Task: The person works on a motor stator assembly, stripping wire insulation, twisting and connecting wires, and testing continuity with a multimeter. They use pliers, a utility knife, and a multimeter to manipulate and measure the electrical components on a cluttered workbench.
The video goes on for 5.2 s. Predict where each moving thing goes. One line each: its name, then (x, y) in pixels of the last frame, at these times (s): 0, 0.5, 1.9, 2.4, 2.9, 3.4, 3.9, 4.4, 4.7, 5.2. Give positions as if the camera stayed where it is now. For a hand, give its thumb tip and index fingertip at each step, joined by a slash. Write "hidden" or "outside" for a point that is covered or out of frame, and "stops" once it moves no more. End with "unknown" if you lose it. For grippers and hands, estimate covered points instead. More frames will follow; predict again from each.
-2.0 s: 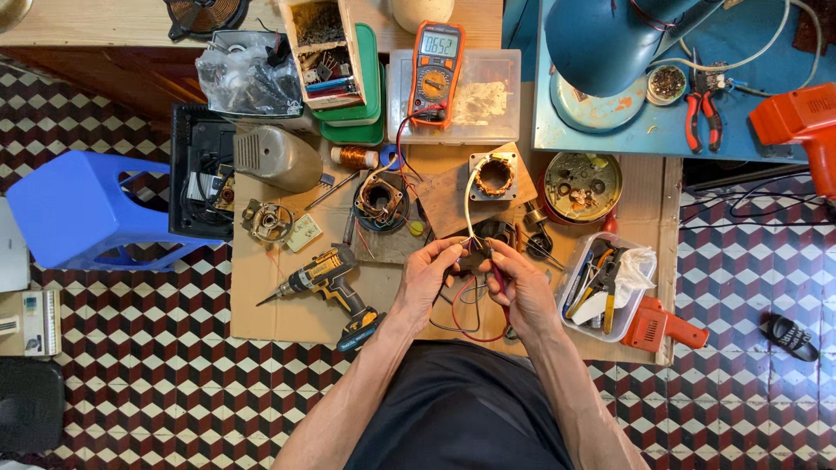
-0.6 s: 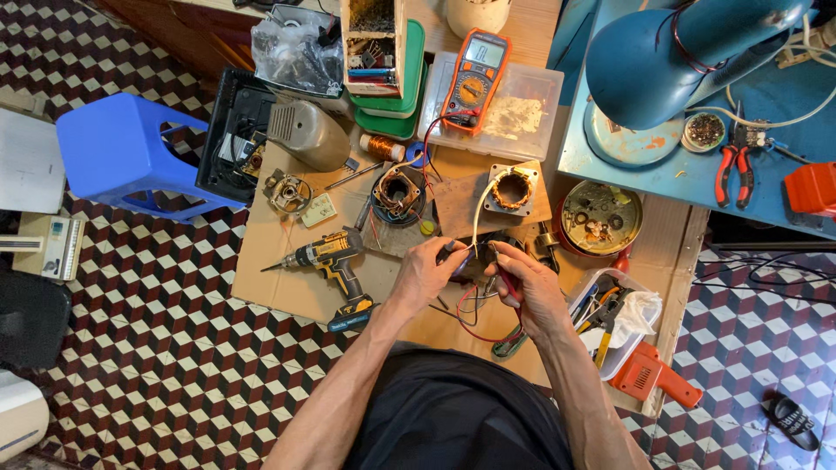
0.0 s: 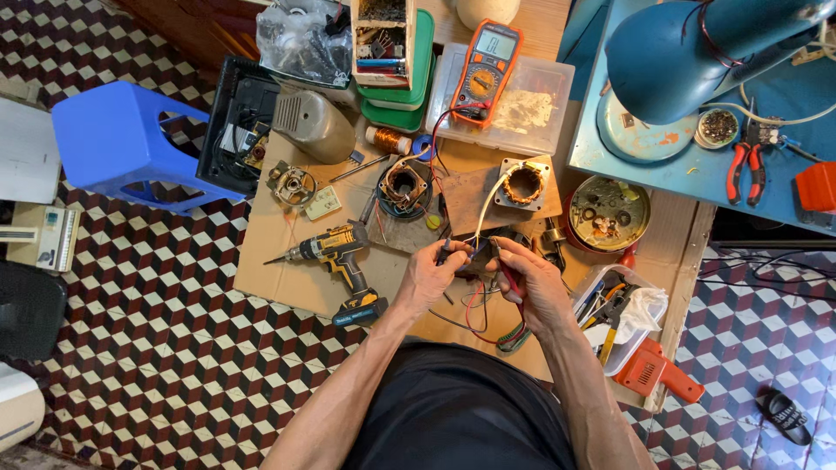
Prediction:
black multimeter probe: (443, 255) (462, 288) (477, 282) (479, 282) (478, 280) (478, 280) (482, 276) (485, 269) (487, 273) (492, 278)
red multimeter probe: (509, 277) (508, 275) (509, 273) (510, 272) (508, 272) (508, 271) (510, 269) (512, 263) (515, 266) (525, 267)
left hand: (463, 257)/(468, 254) (464, 271)/(481, 265) (469, 258)/(480, 254) (472, 261)/(483, 253) (468, 260)/(480, 250) (470, 259)/(481, 251) (474, 259)/(488, 251) (476, 253)/(486, 247) (479, 254)/(491, 249) (486, 252)/(498, 247)
right hand: (507, 254)/(496, 240) (507, 256)/(495, 241) (510, 255)/(498, 241) (511, 254)/(498, 240) (509, 254)/(496, 240) (510, 253)/(496, 239) (511, 253)/(500, 237) (515, 248)/(504, 232) (518, 249)/(506, 235) (530, 247)/(520, 232)

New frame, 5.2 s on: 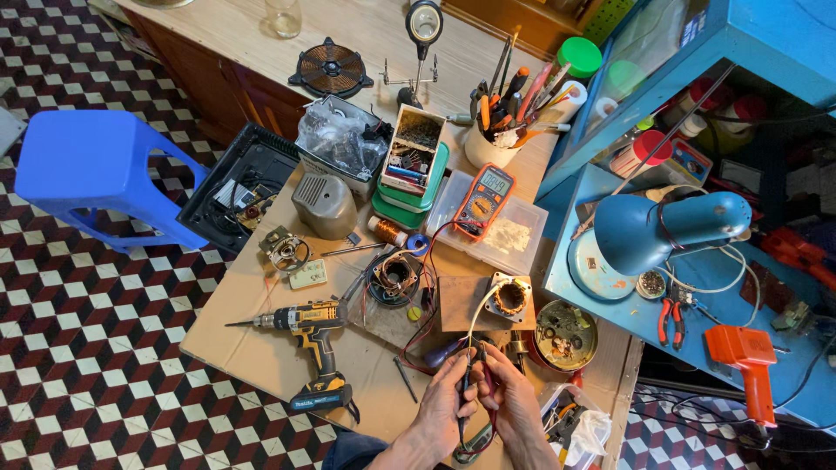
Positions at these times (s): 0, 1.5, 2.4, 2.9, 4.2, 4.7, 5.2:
black multimeter probe: (464, 383) (455, 374) (456, 374) (453, 379) (454, 377) (449, 368) (447, 372)
left hand: (462, 356)/(471, 354) (455, 352)/(461, 345) (456, 351)/(464, 346) (457, 354)/(464, 352) (456, 356)/(464, 354) (451, 350)/(457, 342) (450, 349)/(455, 346)

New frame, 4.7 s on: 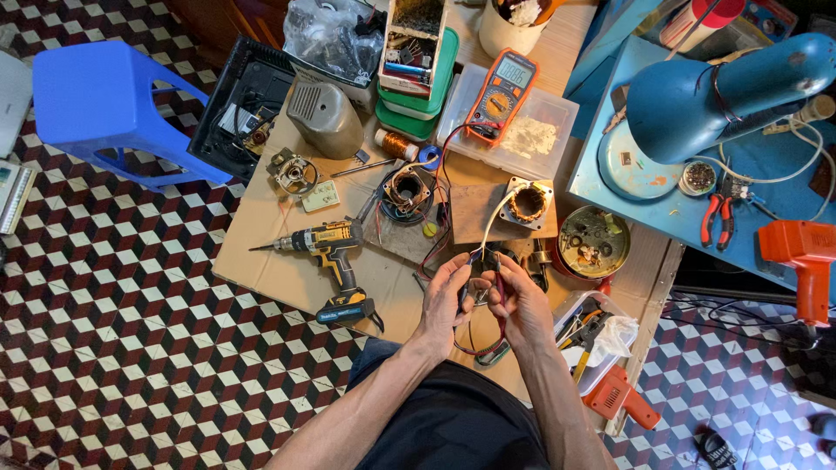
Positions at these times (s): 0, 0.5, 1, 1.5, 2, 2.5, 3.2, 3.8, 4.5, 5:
square motor stator with copper windings and white lead: (528, 204) (528, 204) (528, 204) (528, 204) (528, 204) (528, 204) (528, 204) (525, 209) (542, 255) (567, 276)
black multimeter probe: (464, 287) (461, 291) (461, 289) (456, 290) (455, 290) (455, 289) (446, 289) (432, 313) (418, 330) (418, 330)
red multimeter probe: (500, 285) (499, 287) (500, 287) (499, 291) (498, 291) (497, 289) (511, 311) (540, 351) (540, 351) hidden
left hand: (465, 269)/(471, 261) (464, 268)/(470, 265) (463, 268)/(470, 264) (458, 268)/(466, 265) (457, 265)/(464, 262) (457, 265)/(464, 263) (449, 268)/(453, 275) (442, 281)/(427, 265) (527, 263)/(523, 233) (566, 321)/(550, 230)
right hand: (509, 270)/(499, 254) (509, 271)/(498, 254) (509, 272)/(499, 257) (507, 271)/(497, 256) (504, 268)/(494, 252) (502, 271)/(491, 256) (510, 292)/(498, 276) (510, 236)/(547, 178) (564, 282)/(533, 241) (611, 293)/(543, 255)

